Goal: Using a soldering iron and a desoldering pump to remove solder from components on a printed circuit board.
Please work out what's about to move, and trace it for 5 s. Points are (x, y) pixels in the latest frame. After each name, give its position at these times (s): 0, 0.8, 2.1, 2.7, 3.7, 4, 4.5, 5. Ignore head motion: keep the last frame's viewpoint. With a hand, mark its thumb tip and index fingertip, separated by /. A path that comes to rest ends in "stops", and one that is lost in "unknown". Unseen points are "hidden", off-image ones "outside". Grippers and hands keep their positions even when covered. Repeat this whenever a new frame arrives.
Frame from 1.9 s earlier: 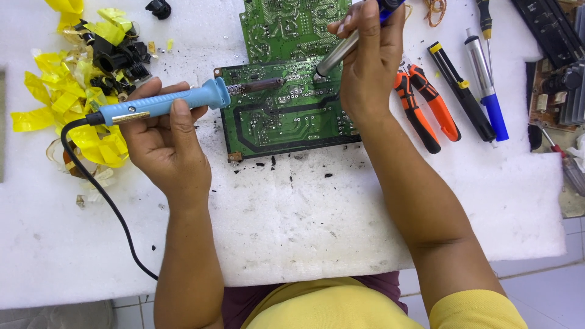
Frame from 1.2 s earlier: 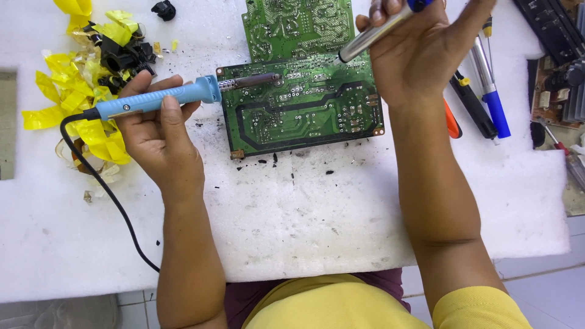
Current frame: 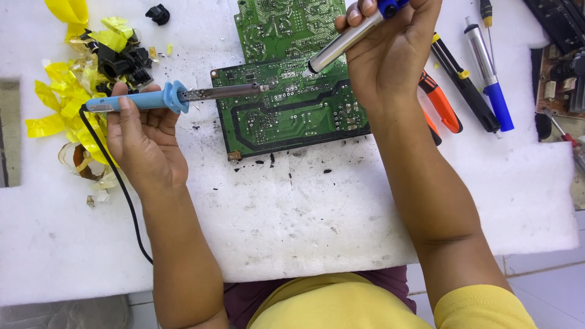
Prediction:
light blue soldering iron: (159, 99) (180, 95) (157, 95) (174, 96) (178, 95) (159, 95) (155, 97) (154, 98)
blue and silver desoldering pump: (366, 25) (340, 35) (364, 29) (352, 32) (331, 37) (345, 29) (358, 29) (357, 35)
left hand: (122, 102)/(121, 86) (156, 99)/(131, 82) (132, 103)/(102, 86) (152, 103)/(121, 84) (152, 100)/(126, 83) (132, 102)/(105, 85) stops
right hand: outside/(383, 3) (363, 12)/(342, 17) outside/(393, 14) outside/(363, 19) (332, 22)/(328, 6) outside (454, 11)/(374, 6) (408, 2)/(370, 21)

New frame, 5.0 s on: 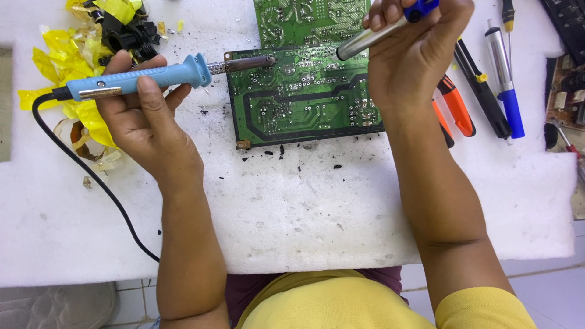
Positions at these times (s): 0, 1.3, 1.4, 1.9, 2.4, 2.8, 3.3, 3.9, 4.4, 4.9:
light blue soldering iron: (169, 76) (173, 79) (173, 79) (173, 77) (179, 78) (184, 79) (192, 80) stops
blue and silver desoldering pump: (393, 26) (333, 30) (331, 34) (385, 20) (396, 20) (379, 26) (365, 30) (354, 30) (350, 25) (400, 24)
left hand: (144, 81)/(121, 59) (152, 83)/(128, 60) (152, 83)/(127, 60) (145, 82)/(125, 60) (152, 82)/(132, 60) (157, 82)/(135, 59) (170, 82)/(149, 59) (175, 82)/(154, 59) stops
right hand: outside/(407, 12) (316, 34)/(309, 21) (318, 33)/(309, 25) outside (505, 3)/(407, 5) outside/(392, 6) outside/(369, 13) (389, 1)/(356, 8) outside outside/(415, 7)

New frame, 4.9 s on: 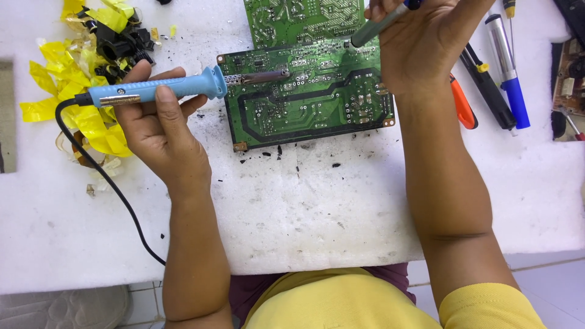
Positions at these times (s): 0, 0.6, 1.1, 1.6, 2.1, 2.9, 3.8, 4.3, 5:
light blue soldering iron: (186, 86) (189, 86) (204, 89) (202, 89) (202, 89) (171, 86) (156, 89) stops
blue and silver desoldering pump: (388, 19) (374, 29) (364, 36) (361, 39) (357, 43) (369, 29) (332, 39) (325, 39) (358, 24)
left hand: (162, 90)/(143, 67) (163, 89)/(148, 66) (180, 90)/(168, 68) (179, 90)/(167, 68) (178, 89)/(165, 68) (142, 90)/(124, 68) (126, 91)/(109, 69) stops
right hand: outside/(404, 1) outside/(380, 8) outside/(355, 25) outside/(352, 30) (354, 53)/(336, 48) outside/(386, 17) (361, 7)/(332, 29) (327, 27)/(312, 23) outside

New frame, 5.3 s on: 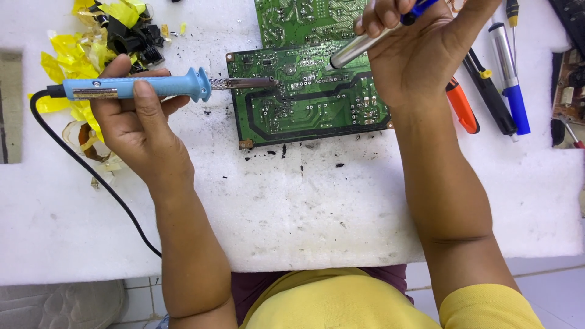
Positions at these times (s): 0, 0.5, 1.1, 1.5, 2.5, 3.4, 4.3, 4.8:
blue and silver desoldering pump: (388, 28) (357, 37) (343, 40) (335, 42) (378, 30) (352, 40) (337, 31) (390, 18)
right hand: outside/(408, 16) outside/(360, 21) (368, 12)/(338, 26) (321, 36)/(314, 24) outside/(389, 17) (371, 14)/(350, 29) (324, 32)/(318, 13) (476, 4)/(375, 21)

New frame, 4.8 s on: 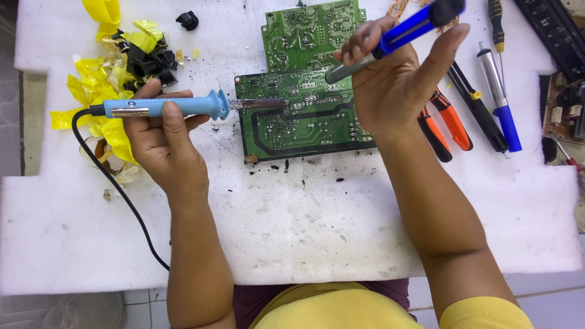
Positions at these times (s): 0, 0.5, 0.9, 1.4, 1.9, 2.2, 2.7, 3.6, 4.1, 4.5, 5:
light blue soldering iron: (192, 106) (193, 106) (195, 106) (198, 106) (203, 106) stops
blue and silver desoldering pump: (382, 49) (387, 48) (377, 45) (354, 44) (362, 42) (377, 43) (373, 44) (363, 43) (392, 37) (397, 45) (365, 54)
left hand: (170, 105)/(153, 85) (169, 104)/(154, 84) (172, 104)/(155, 85) (176, 104)/(159, 84) (182, 104)/(167, 84) stops
right hand: (455, 39)/(369, 51) (403, 25)/(379, 47) (392, 26)/(363, 32) (341, 42)/(336, 35) (363, 22)/(362, 11) (431, 15)/(368, 27) (368, 34)/(357, 25) (355, 33)/(349, 17) (452, 16)/(387, 24) (446, 14)/(392, 42) (376, 36)/(356, 50)

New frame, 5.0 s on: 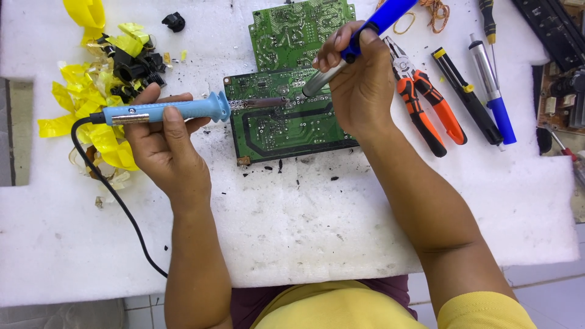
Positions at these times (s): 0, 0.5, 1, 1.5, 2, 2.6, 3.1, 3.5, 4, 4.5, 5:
blue and silver desoldering pump: (352, 52) (346, 51) (339, 45) (354, 34) (404, 34) (360, 49) (354, 49) (352, 49) (342, 42) (392, 23) (392, 30)
right hand: (363, 33)/(343, 48) (355, 39)/(332, 49) (331, 47)/(320, 32) (360, 24)/(348, 3) (488, 8)/(392, 40) (360, 36)/(349, 55) (357, 38)/(342, 54) (356, 38)/(337, 55) (339, 40)/(328, 24) (454, 3)/(387, 17) (417, 2)/(386, 26)

